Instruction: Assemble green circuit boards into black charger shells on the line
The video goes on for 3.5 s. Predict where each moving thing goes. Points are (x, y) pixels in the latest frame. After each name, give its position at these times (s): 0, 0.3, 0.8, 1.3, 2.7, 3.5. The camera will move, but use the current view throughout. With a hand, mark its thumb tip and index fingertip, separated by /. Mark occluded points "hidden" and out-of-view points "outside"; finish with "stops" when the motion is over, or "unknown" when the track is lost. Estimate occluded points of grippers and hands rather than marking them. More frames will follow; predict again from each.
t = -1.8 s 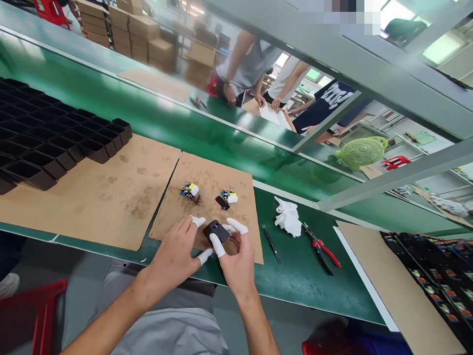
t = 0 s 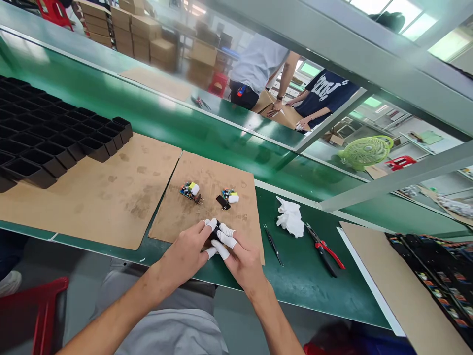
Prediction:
assembled black charger: (214, 232) (215, 234) (214, 233) (214, 229) (243, 227) (243, 217)
left hand: (204, 245)/(217, 235) (199, 247)/(218, 231) (198, 247)/(215, 235) (186, 233)/(187, 216) stops
right hand: (215, 245)/(215, 233) (217, 244)/(214, 229) (220, 243)/(213, 228) (218, 239)/(212, 225) (251, 235)/(241, 220) (253, 217)/(239, 210)

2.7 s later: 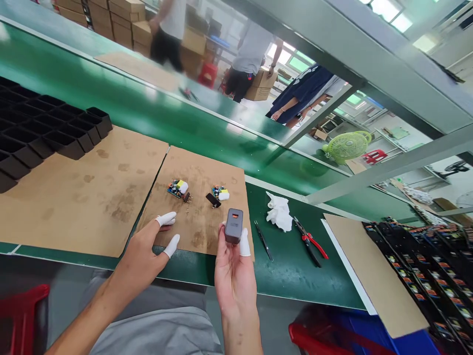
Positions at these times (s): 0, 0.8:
assembled black charger: (234, 225) (234, 214)
right hand: (242, 233)/(232, 218) (243, 214)/(230, 208)

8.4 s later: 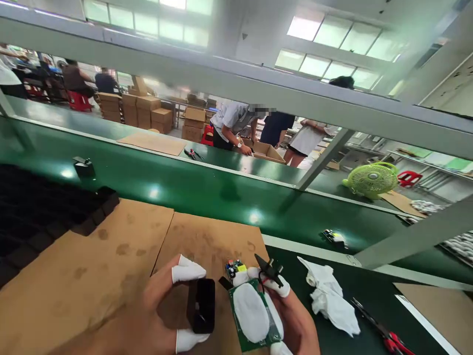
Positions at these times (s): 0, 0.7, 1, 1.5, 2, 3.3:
black charger shell: (201, 305) (195, 292) (182, 282) (192, 323) (197, 327) (196, 319)
green circuit board with plug cover: hidden (246, 329) (244, 322) (241, 335) (222, 339) hidden
left hand: (201, 323)/(203, 279) (188, 312)/(195, 274) (194, 308)/(190, 268) (194, 346)/(203, 283) outside/(215, 296) (206, 351)/(215, 297)

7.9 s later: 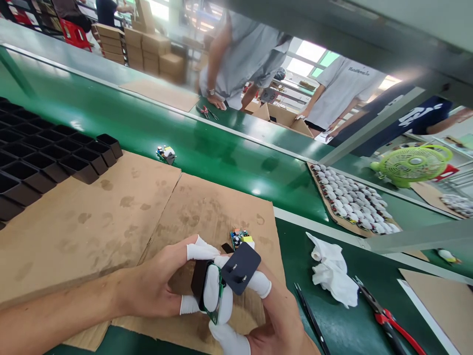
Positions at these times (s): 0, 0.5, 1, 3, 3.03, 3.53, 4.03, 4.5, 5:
black charger shell: (200, 282) (201, 279) (200, 279) hidden hidden hidden (186, 204) (199, 258) (191, 258)
green circuit board with plug cover: (214, 291) (214, 285) (214, 285) hidden hidden hidden (188, 201) (202, 257) (208, 257)
green circuit board with plug cover: (166, 155) (166, 155) (166, 155) (166, 155) (166, 155) (188, 156) (204, 156) (200, 220) (200, 220)
right hand: (213, 318)/(224, 259) (209, 312)/(218, 251) (208, 309)/(215, 253) (115, 120)/(122, 118) (110, 116)/(119, 113) (62, 98)/(71, 93) (210, 169)/(199, 160) (213, 271)/(212, 236) (216, 264)/(218, 281)

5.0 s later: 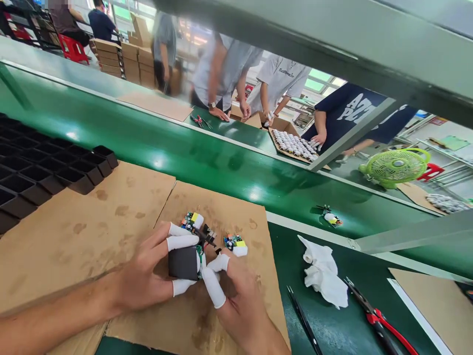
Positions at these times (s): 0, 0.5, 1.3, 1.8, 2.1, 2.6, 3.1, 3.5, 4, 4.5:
black charger shell: (183, 263) (188, 270) (184, 267) (179, 298) (182, 293) (188, 284) (188, 287) stops
green circuit board with plug cover: (200, 261) (205, 263) (201, 270) (196, 306) (198, 300) (204, 289) stops
red and black pliers: (376, 319) (376, 319) (376, 319) (376, 319) (386, 336) outside (254, 337) (250, 331) (247, 330) (247, 326)
left hand: (189, 267)/(199, 243) (179, 265)/(201, 259) (191, 272)/(201, 253) (169, 288)/(193, 269) unknown
right hand: (207, 268)/(210, 285) (214, 268)/(206, 248) (232, 259)/(227, 248) (358, 342)/(352, 335) (381, 338)/outside outside (256, 350)/(253, 354) (252, 341)/(249, 350) (242, 338)/(247, 325) (241, 332)/(245, 335)

